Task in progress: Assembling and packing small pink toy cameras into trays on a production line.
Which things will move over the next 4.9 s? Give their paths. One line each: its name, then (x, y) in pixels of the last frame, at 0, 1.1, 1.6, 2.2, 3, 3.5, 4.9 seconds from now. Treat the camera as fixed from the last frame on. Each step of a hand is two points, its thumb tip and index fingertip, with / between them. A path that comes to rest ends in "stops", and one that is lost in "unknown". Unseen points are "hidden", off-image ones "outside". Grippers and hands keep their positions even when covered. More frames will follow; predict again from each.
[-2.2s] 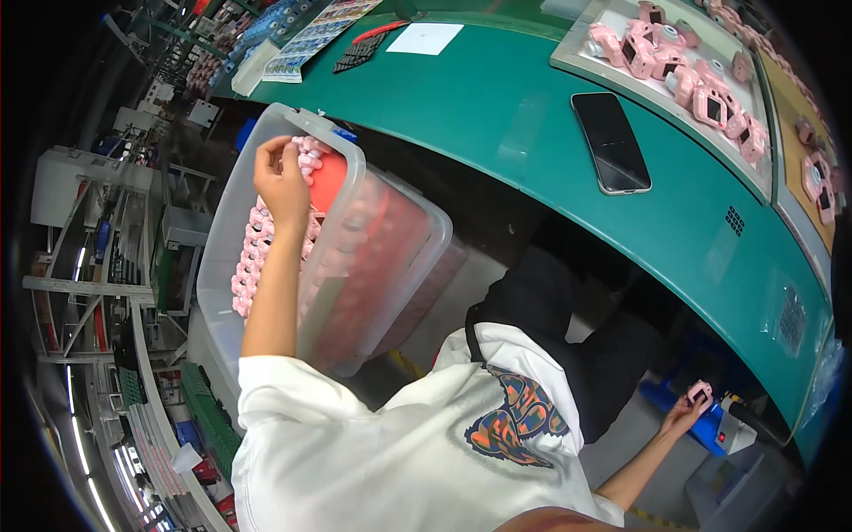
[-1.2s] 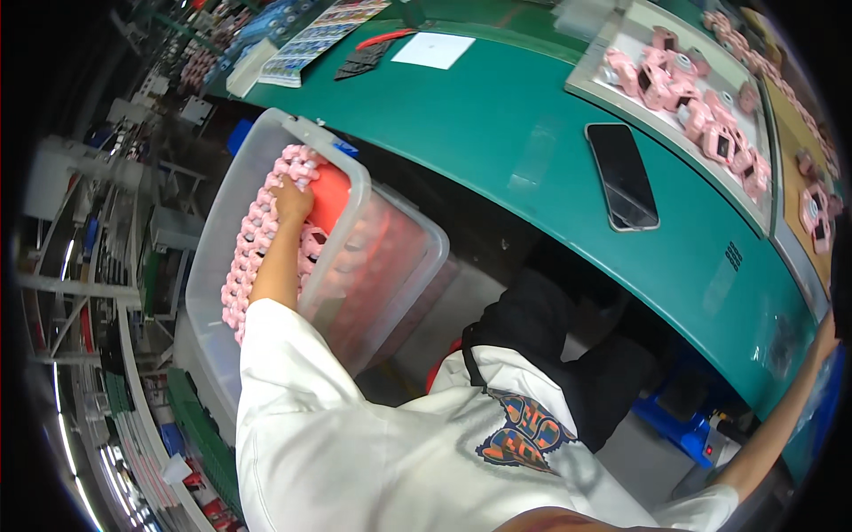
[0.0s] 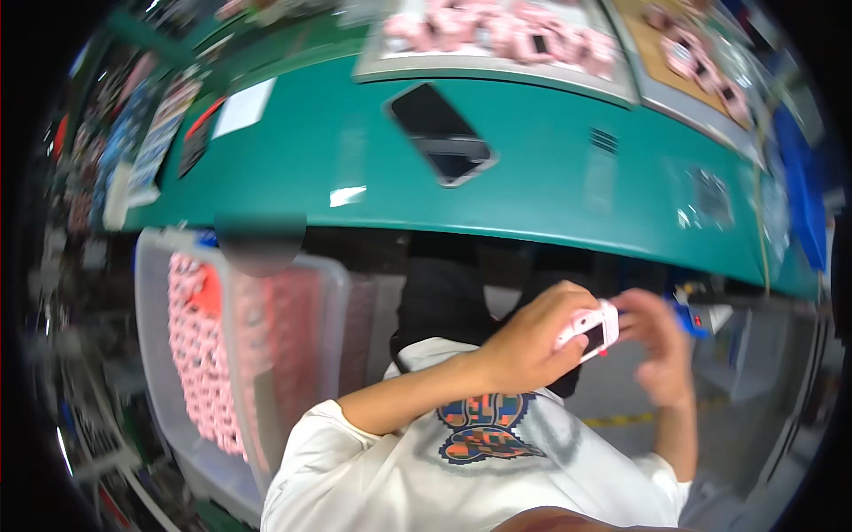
pink toy camera: (591, 329) (664, 326) (733, 106) hidden hidden hidden (734, 98)
pink toy camera: hidden hidden hidden (199, 270) (456, 349) (634, 317) (683, 76)
left hand: (566, 341)/(580, 299) (521, 330)/(534, 317) (365, 337)/(370, 324) (207, 273)/(195, 272) (449, 365)/(462, 319) (549, 345)/(564, 318) (498, 328)/(509, 315)
right hand: (666, 333)/(653, 286) (667, 330)/(684, 302) (723, 105)/(727, 112) (732, 139)/(737, 133) (487, 365)/(480, 306) (632, 326)/(640, 314) (685, 85)/(698, 79)

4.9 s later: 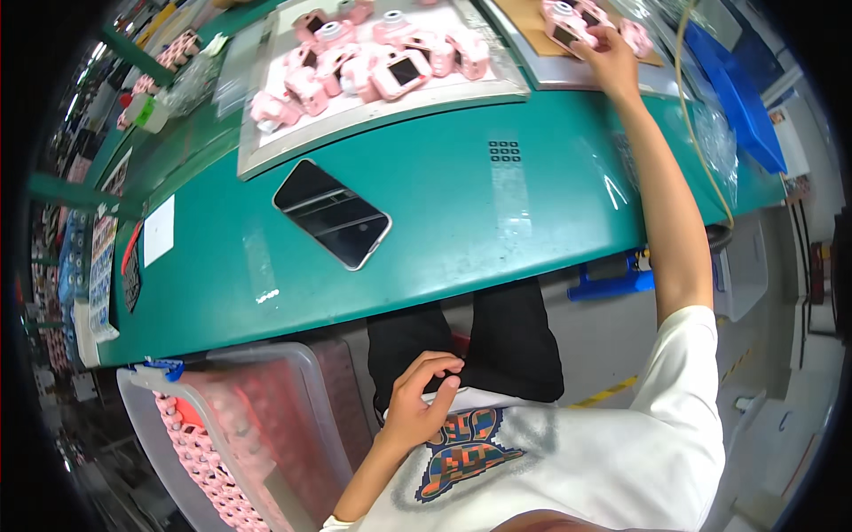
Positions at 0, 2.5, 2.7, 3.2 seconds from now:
pink toy camera: hidden (555, 345) (594, 323) (616, 278)
left hand: (455, 380)/(461, 365) (554, 354)/(562, 337) (564, 348)/(568, 335) (554, 340)/(556, 335)
right hand: (577, 45)/(589, 33) (560, 357)/(564, 331) (597, 335)/(605, 317) (620, 292)/(629, 278)

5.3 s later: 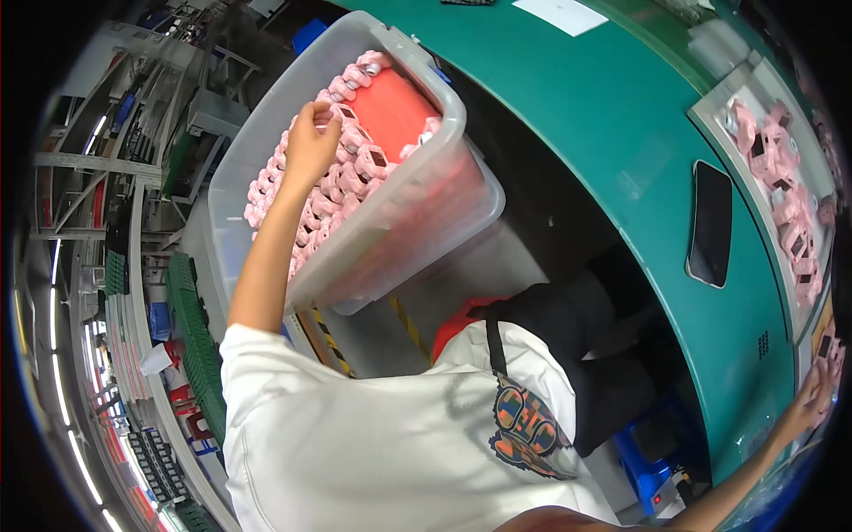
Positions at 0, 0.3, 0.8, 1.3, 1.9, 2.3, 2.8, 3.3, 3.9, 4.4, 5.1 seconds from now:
pink toy camera: hidden hidden (368, 120) (364, 118) (560, 259) (581, 435) (658, 455) (632, 468) (818, 380) (818, 392) (818, 392)
pink toy camera: hidden hidden hidden hidden (478, 335) (525, 421) (514, 402) (530, 386) (531, 357) (610, 411) (644, 455)
left hand: (340, 120)/(333, 114) (378, 137)/(352, 127) (388, 138)/(380, 119) (367, 128)/(369, 118) (500, 273)/(520, 269) (555, 415)/(567, 418) (508, 400)/(540, 399) (532, 385)/(558, 374) (535, 359)/(557, 335) (598, 417)/(633, 402) (597, 413)/(612, 403)

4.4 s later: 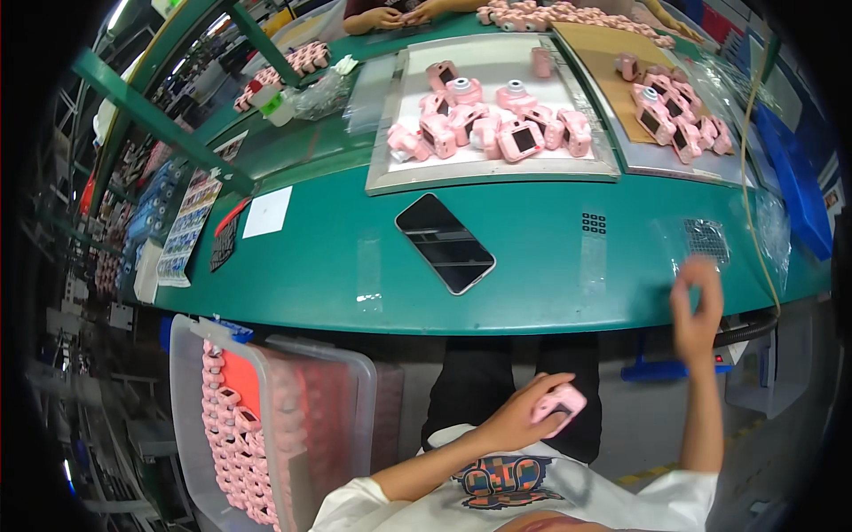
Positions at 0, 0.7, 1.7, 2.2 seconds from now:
pink toy camera: (558, 407) (665, 365) (730, 98) (725, 114)
left hand: (556, 420)/(566, 382) (564, 412)/(569, 393) (549, 406)/(551, 397) (526, 398)/(529, 389)
right hand: (675, 291)/(681, 275) (660, 376)/(662, 371) (734, 110)/(740, 111) (724, 116)/(733, 127)

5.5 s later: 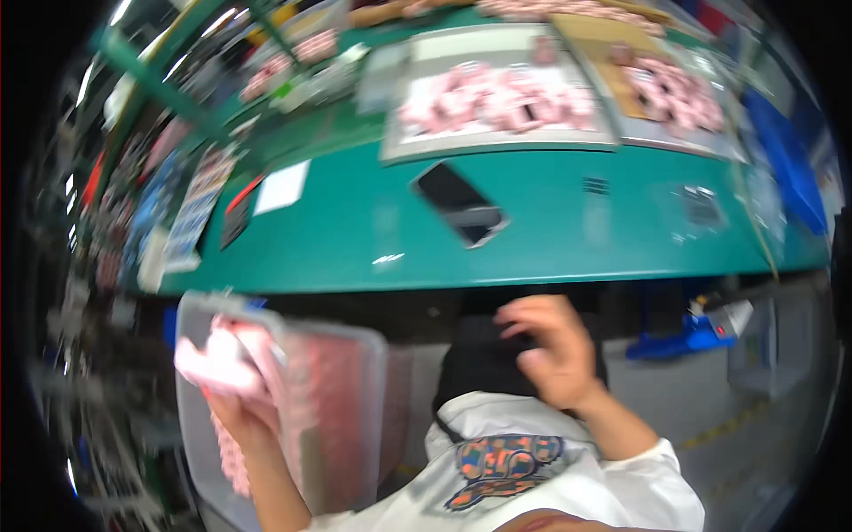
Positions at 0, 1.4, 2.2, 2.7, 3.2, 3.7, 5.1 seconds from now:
pink toy camera: (213, 366) (663, 338) (671, 322) (649, 392) (638, 406) (701, 275) (709, 114)
pink toy camera: (253, 352) (585, 359) (622, 328) (658, 323) (639, 367) (592, 373) (557, 370)
left hand: (233, 380)/(207, 336) (576, 367)/(584, 344) (624, 333)/(622, 317) (662, 326)/(661, 317) (635, 374)/(647, 365) (584, 376)/(605, 353) (545, 382)/(563, 340)
right hand: (519, 356)/(512, 318) (664, 340)/(664, 332) (673, 326)/(677, 320) (647, 394)/(652, 389) (637, 409)/(645, 399) (699, 295)/(707, 277) (696, 116)/(694, 123)

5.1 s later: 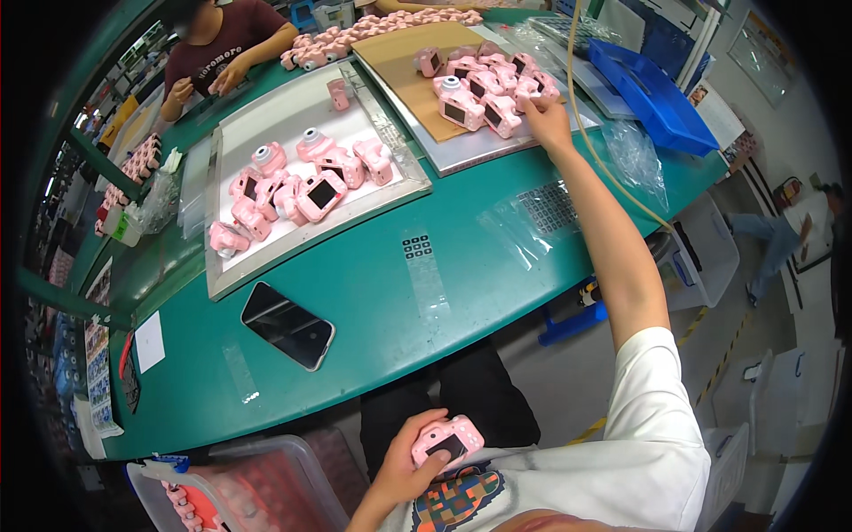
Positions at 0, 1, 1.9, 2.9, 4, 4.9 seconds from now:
pink toy camera: (447, 443) (433, 80) hidden hidden hidden hidden
pink toy camera: hidden hidden (231, 521) (405, 456) (484, 458) (555, 316)
pink toy camera: hidden hidden (224, 489) (224, 489) (219, 472) (376, 500)
left hand: (441, 457)/(441, 413) (464, 59)/(466, 50) outside/(223, 528) (411, 474)/(384, 458) (228, 467)/(219, 461) (351, 517)/(340, 475)
right hand: (521, 101)/(522, 108) (627, 317)/(622, 304) (439, 426)/(428, 420) (408, 450)/(390, 429) (499, 465)/(493, 443) (556, 322)/(553, 321)

